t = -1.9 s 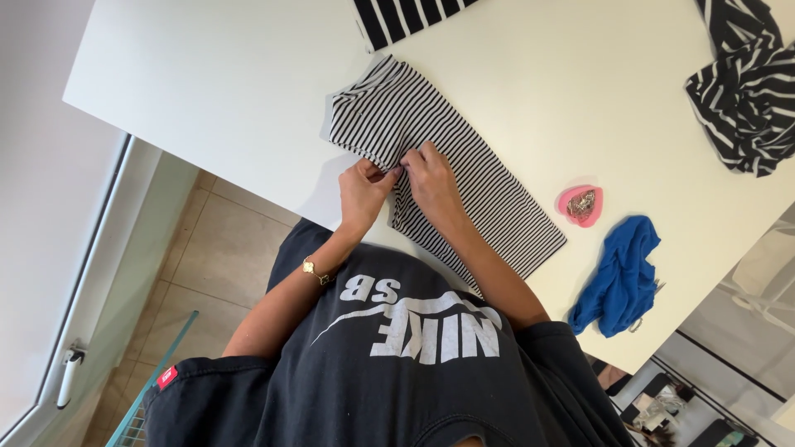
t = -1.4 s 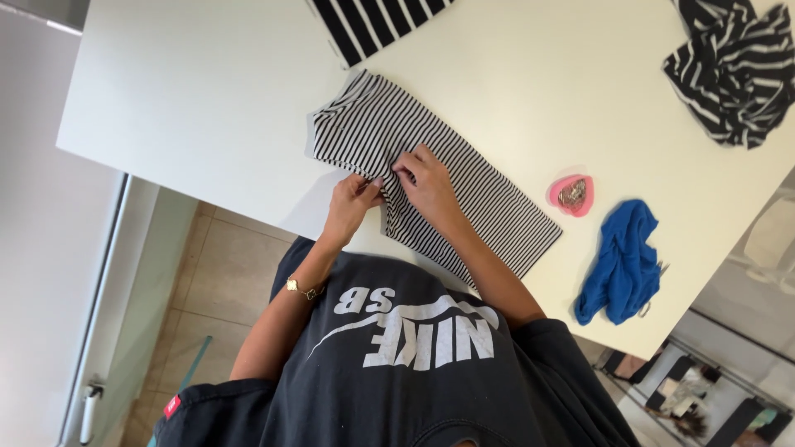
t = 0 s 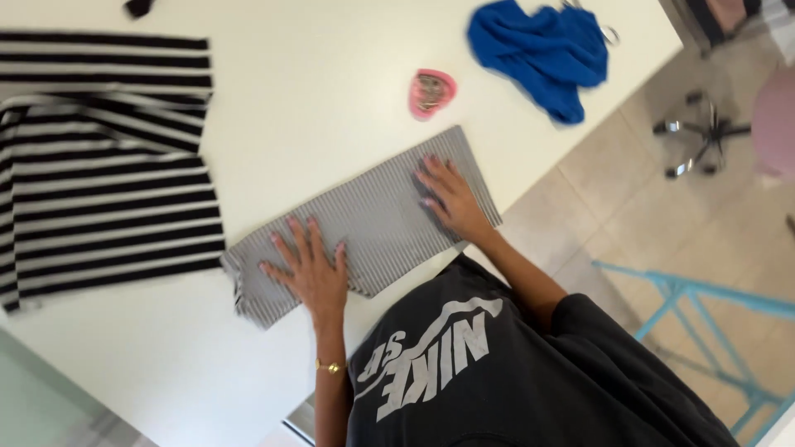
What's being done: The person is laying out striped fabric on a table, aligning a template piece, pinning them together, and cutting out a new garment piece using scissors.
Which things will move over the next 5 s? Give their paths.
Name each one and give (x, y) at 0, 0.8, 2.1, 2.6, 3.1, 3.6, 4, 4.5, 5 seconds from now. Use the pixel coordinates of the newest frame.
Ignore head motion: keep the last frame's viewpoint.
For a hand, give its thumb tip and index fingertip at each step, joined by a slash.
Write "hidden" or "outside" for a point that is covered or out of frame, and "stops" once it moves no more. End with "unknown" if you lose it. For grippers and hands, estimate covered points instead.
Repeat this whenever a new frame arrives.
folded thin-striped white top: (370, 227) (364, 233) (356, 236) (357, 234) (303, 296) (221, 327) (194, 336) stops
black wide-striped fabric rectangle: (106, 168) (106, 168) (106, 168) (106, 168) (106, 168) (91, 162) (84, 166) (154, 106) (295, 86)
blue cloth: (543, 52) outside outside stops
pink heart-shaped pin dish: (431, 93) (431, 93) (431, 93) (439, 89) (490, 33) (503, 25) stops
left hand: (343, 243)/(309, 219) (375, 212)/(359, 191) (416, 196)/(381, 193) (372, 186)/(341, 189) (323, 253)/(291, 248) (244, 307)/(215, 289) (258, 272)/(225, 258) (252, 227)/(236, 203) (267, 242)/(265, 230)
right hand: (425, 195)/(420, 169) outside outside (443, 105)/(419, 91) (473, 56)/(459, 9) (238, 240)/(194, 236) (247, 197)/(219, 193) (308, 24)/outside (455, 125)/(441, 108)

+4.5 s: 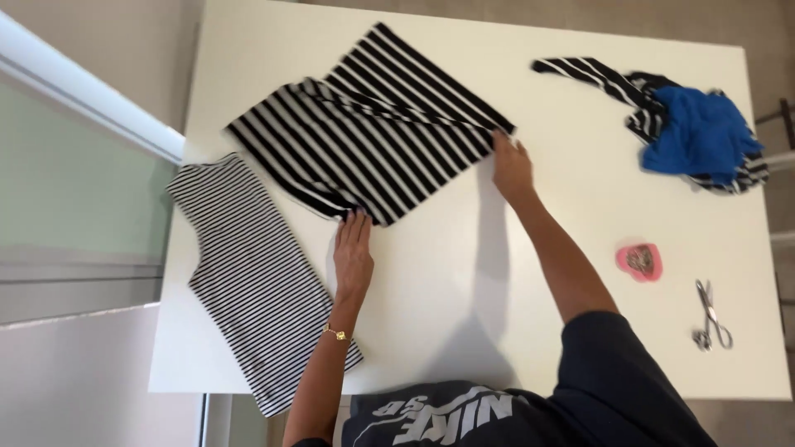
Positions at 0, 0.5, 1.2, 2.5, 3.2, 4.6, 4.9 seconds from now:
black wide-striped fabric rectangle: (373, 127) (464, 182) (453, 212) (446, 250) (449, 242) (455, 243) (451, 249)
left hand: (360, 238)/(368, 216) (356, 256)/(363, 247) (348, 291)/(354, 290) (344, 321)/(353, 315) (356, 210)/(352, 215) (355, 266)/(355, 259) (346, 281)/(343, 272)
right hand: (501, 157)/(496, 130) (551, 296)/(551, 276) (554, 319)/(553, 308) (577, 346)/(572, 339) (567, 222)/(569, 219) (579, 280)/(598, 248) (565, 289)/(580, 259)

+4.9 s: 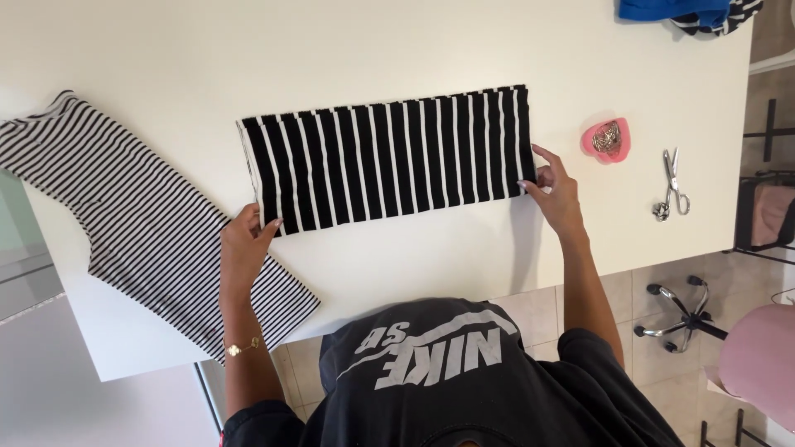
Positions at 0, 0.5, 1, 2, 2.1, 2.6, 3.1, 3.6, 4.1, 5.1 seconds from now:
black wide-striped fabric rectangle: (391, 160) (400, 176) (403, 183) (378, 125) (376, 132) (378, 120) (378, 125) (372, 165) (381, 176) (387, 173)
left hand: (274, 224)/(269, 214) (288, 253)/(278, 235) (333, 217)/(327, 195) (376, 217)/(363, 179) (384, 219)/(364, 182) (404, 215)/(395, 175) (396, 223)/(381, 189) (468, 242)/(468, 218) (336, 151)/(308, 116) (284, 240)/(290, 232)
right hand: (522, 185)/(538, 147) (530, 194)/(545, 160) (493, 165)/(505, 137) (372, 67)/(372, 17) (360, 63)/(356, 12) (377, 38)/outside (353, 87)/(365, 36) (356, 155)/(338, 116) (456, 169)/(465, 130) (524, 198)/(518, 196)

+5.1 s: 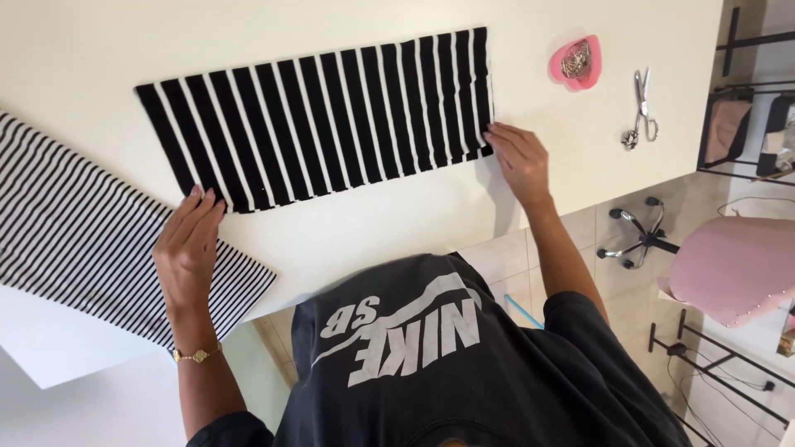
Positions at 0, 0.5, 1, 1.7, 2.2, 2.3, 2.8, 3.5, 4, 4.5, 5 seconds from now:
folded thin-striped white top: (93, 242) (93, 242) (93, 242) (83, 222) (93, 245) (111, 231) (225, 270) (382, 132) (361, 119) (353, 123) (353, 124)
black wide-striped fabric rectangle: (333, 122) (327, 127) (274, 197) stops
left hand: (222, 213)/(226, 203) (205, 208)/(218, 199) (194, 142)/(140, 113) (106, 294)/(107, 289) (171, 314)/(159, 287) (186, 306)/(174, 279) outside/(23, 243) (190, 178)/(160, 141) (204, 131)/(184, 126) (189, 146)/(175, 134) (187, 138)/(184, 145)
right hand: (491, 138)/(484, 137) (495, 143)/(483, 150) (396, 107)/(404, 61) (255, 301)/(244, 256) (227, 275)/(213, 237) (232, 262)/(229, 229) (295, 301)/(295, 227) (545, 115)/(544, 92) (500, 90)/(511, 81) (495, 85)/(504, 76) (504, 81)/(510, 77)

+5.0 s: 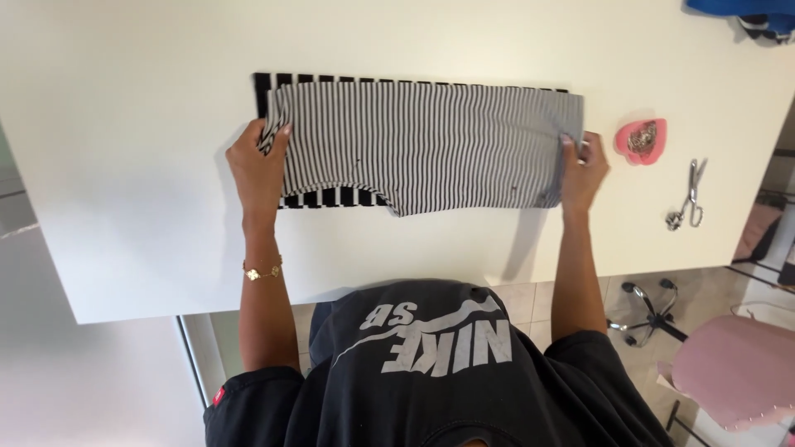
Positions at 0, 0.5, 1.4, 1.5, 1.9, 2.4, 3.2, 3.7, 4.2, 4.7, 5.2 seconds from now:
left hand: (285, 126)/(278, 131) (288, 125)/(277, 128) (292, 127)/(276, 124) (291, 133)/(276, 130) (285, 162)/(262, 138) (268, 172)/(249, 153) (275, 180)/(267, 182) (372, 148)/(360, 108) (387, 152)/(382, 121) (449, 211)/(461, 187) (429, 208)/(434, 202)
right hand: (569, 139)/(575, 136) (578, 145)/(586, 137) (572, 130)/(577, 131) (573, 131)/(577, 132) (575, 131)/(578, 132) (575, 130)/(578, 132) (575, 127)/(580, 129) (567, 167)/(578, 162) (552, 203)/(585, 174) (580, 194)/(587, 173) (583, 183)/(577, 183)

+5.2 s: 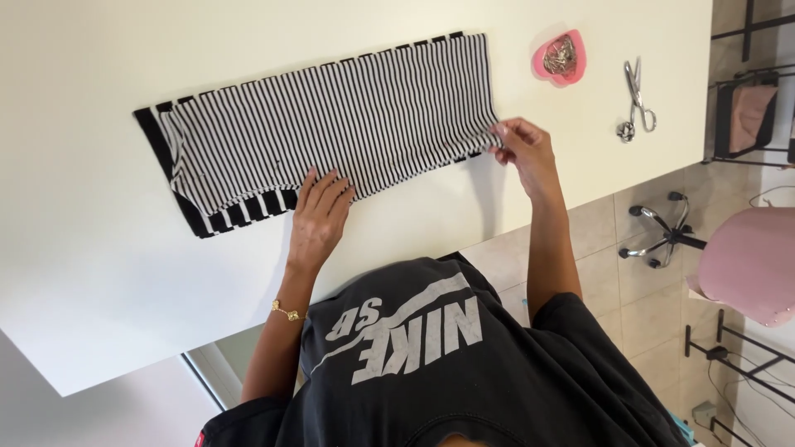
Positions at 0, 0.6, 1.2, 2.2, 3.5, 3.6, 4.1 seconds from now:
metal scissors: (636, 101) (636, 101) (636, 101) (636, 101) (638, 99) (643, 98) (510, 176)
left hand: (350, 197)/(352, 189) (366, 190)/(371, 164) (320, 215)/(335, 197) (252, 138)/(221, 99) (308, 232)/(291, 218) (303, 227)/(291, 214) (290, 228)/(288, 218)
right hand: (499, 125)/(493, 127) (413, 193)/(403, 182) (371, 216)/(350, 205) (312, 203)/(306, 160) (630, 110)/(644, 104) (640, 108)/(648, 104) (515, 167)/(495, 150)

